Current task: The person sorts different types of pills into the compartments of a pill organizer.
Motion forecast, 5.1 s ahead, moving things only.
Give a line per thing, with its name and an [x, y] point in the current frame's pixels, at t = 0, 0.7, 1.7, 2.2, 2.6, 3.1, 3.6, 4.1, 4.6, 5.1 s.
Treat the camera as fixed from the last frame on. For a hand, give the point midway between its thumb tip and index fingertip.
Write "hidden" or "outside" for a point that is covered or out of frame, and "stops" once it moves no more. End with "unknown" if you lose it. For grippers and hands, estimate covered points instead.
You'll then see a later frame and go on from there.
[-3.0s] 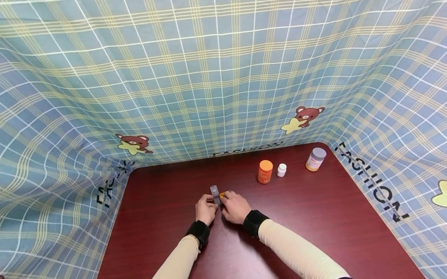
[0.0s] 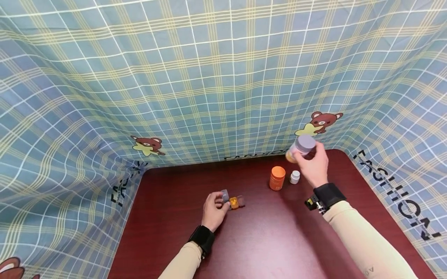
gray pill bottle: [299, 151] [242, 187] [232, 198] [231, 196] [233, 199] [237, 201] stops
gray bottle cap: [306, 143] [245, 179] [233, 189] [231, 187] [234, 190] [238, 192] [237, 192] [236, 191] [238, 193] [237, 194]
left hand: [226, 200] [238, 191] [234, 197] [234, 196] [236, 199] stops
right hand: [303, 147] [244, 185] [232, 191] [232, 189] [231, 190] [237, 190] [238, 189] [238, 189] [236, 192] [235, 194]

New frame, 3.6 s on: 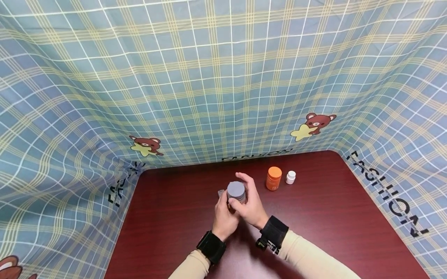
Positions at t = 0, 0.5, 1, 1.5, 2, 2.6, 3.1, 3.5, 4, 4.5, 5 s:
gray bottle cap: [236, 189] [235, 188] [237, 191] [235, 192] [236, 191] [234, 190] [234, 188] [247, 176] [263, 178] [271, 192] [271, 200]
right hand: [236, 187] [237, 187] [235, 190] [234, 192] [239, 189] [238, 191] [240, 187] [252, 176] [262, 179] [268, 190] [268, 199]

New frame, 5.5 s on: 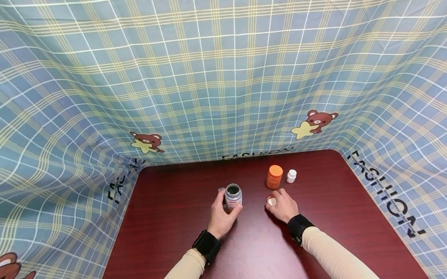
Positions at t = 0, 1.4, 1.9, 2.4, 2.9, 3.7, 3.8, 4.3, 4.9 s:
left hand: [237, 199] [233, 197] [235, 197] [236, 198] [233, 197] [221, 203] [221, 204] [221, 199] [224, 200]
right hand: [269, 202] [245, 191] [236, 199] [231, 200] [231, 197] [239, 192] [239, 193] [240, 195] [234, 195]

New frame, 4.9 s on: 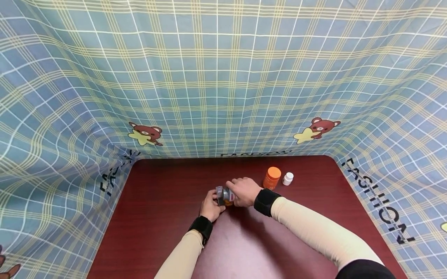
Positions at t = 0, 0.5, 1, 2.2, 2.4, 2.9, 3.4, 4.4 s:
gray pill bottle: [229, 195] [227, 196] [224, 196] [226, 192] [225, 192] [226, 191] [227, 188] [245, 177]
right hand: [232, 195] [230, 197] [228, 197] [222, 198] [221, 198] [221, 198] [229, 188] [245, 178]

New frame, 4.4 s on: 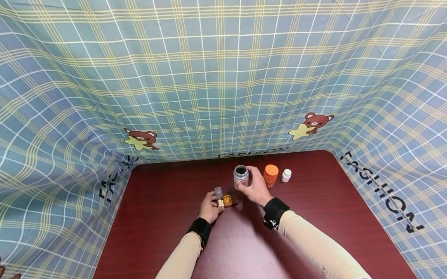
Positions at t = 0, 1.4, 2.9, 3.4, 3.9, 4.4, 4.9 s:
gray pill bottle: [241, 177] [235, 182] [226, 188] [224, 188] [224, 188] [227, 188] [229, 188]
gray bottle cap: hidden [271, 200] hidden [267, 201] [263, 193] [252, 177] [244, 171]
left hand: [219, 201] [231, 185] [227, 190] [225, 190] [225, 191] [228, 190] [231, 190]
right hand: [241, 177] [235, 182] [263, 195] [265, 202] [261, 192] [250, 177] [244, 173]

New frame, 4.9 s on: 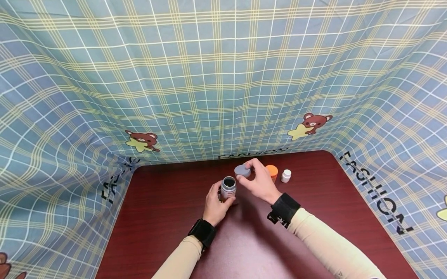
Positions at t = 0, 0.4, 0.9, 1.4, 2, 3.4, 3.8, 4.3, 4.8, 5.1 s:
gray pill bottle: [228, 188] [229, 189] [231, 190] [233, 195] stops
gray bottle cap: [242, 171] [232, 178] [233, 180] [235, 186] stops
left hand: [230, 190] [232, 189] [234, 189] [235, 195] stops
right hand: [243, 173] [233, 179] [233, 181] [235, 186] [234, 187] [235, 185] [238, 184] [235, 185] [235, 185] [239, 181]

